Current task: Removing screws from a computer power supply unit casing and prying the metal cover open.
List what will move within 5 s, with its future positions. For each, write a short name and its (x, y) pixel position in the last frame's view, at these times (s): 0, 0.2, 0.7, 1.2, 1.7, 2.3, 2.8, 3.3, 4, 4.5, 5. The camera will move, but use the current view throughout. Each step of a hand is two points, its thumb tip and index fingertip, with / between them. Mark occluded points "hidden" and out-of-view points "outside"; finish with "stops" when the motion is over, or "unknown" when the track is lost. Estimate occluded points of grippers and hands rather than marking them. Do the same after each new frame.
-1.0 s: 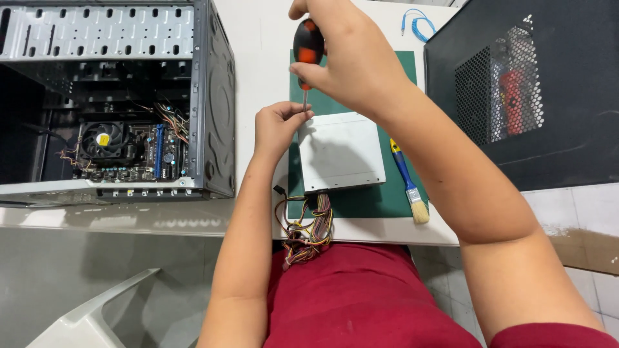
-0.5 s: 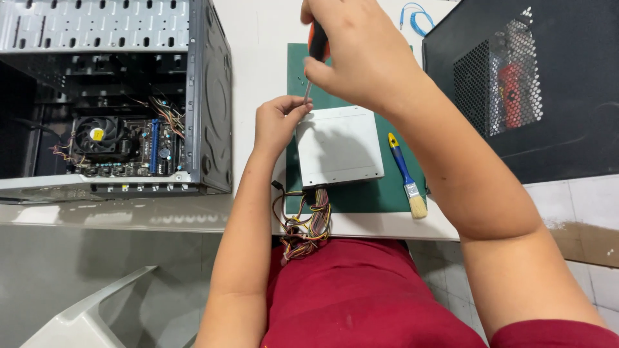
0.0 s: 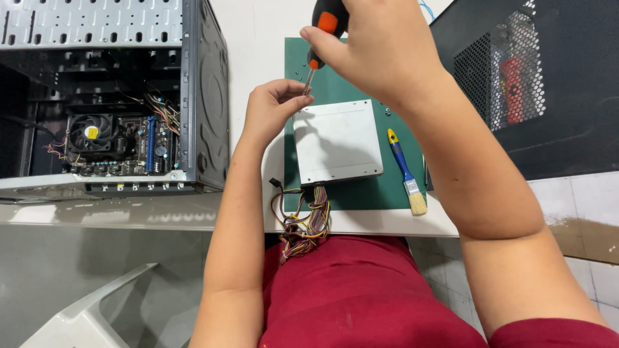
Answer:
black and orange screwdriver: (321, 41) (345, 41) (439, 58) (464, 113) (428, 142) (379, 172) (388, 186) stops
left hand: (312, 100)/(311, 92) (299, 110)/(299, 108) (287, 108)/(289, 117) (293, 77)/(290, 86) (297, 82)/(294, 81) (274, 106)/(276, 107) (314, 150)/(290, 146) (328, 163)/(295, 141) (341, 153)/(289, 118) (336, 139)/(290, 114) (326, 136)/(290, 111)
right hand: (312, 34)/(333, 29) (339, 24)/(374, 20) (446, 43)/(476, 26) (469, 108)/(496, 103) (424, 150)/(445, 156) (371, 198)/(376, 181) (371, 173)/(377, 157) (362, 184)/(380, 157) (351, 185)/(379, 134) (346, 181)/(385, 129) (355, 179)/(384, 129)

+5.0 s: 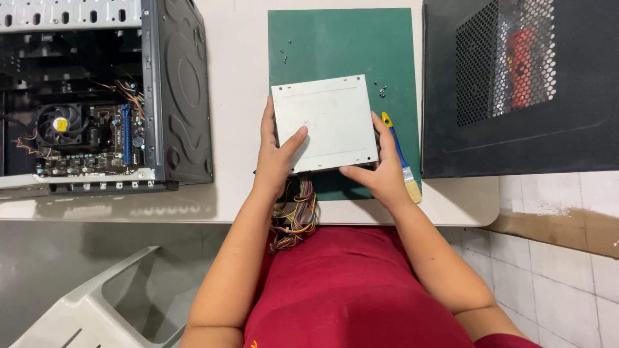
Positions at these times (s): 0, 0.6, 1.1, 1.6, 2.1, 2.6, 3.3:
light grey metal power supply cover: (324, 124) (325, 126) (324, 128) (323, 128) (337, 133) (347, 109) (379, 28)
left hand: (307, 125)/(269, 96) (299, 128)/(270, 99) (302, 130)/(275, 101) (298, 133)/(269, 106) (320, 136)/(281, 97) (332, 107)/(290, 71) (312, 45)/outside
right hand: (341, 169)/(373, 114) (360, 149)/(374, 118) (361, 139)/(365, 124) (367, 138)/(382, 125) (359, 144)/(382, 121) (381, 104)/(393, 96) (411, 52)/outside

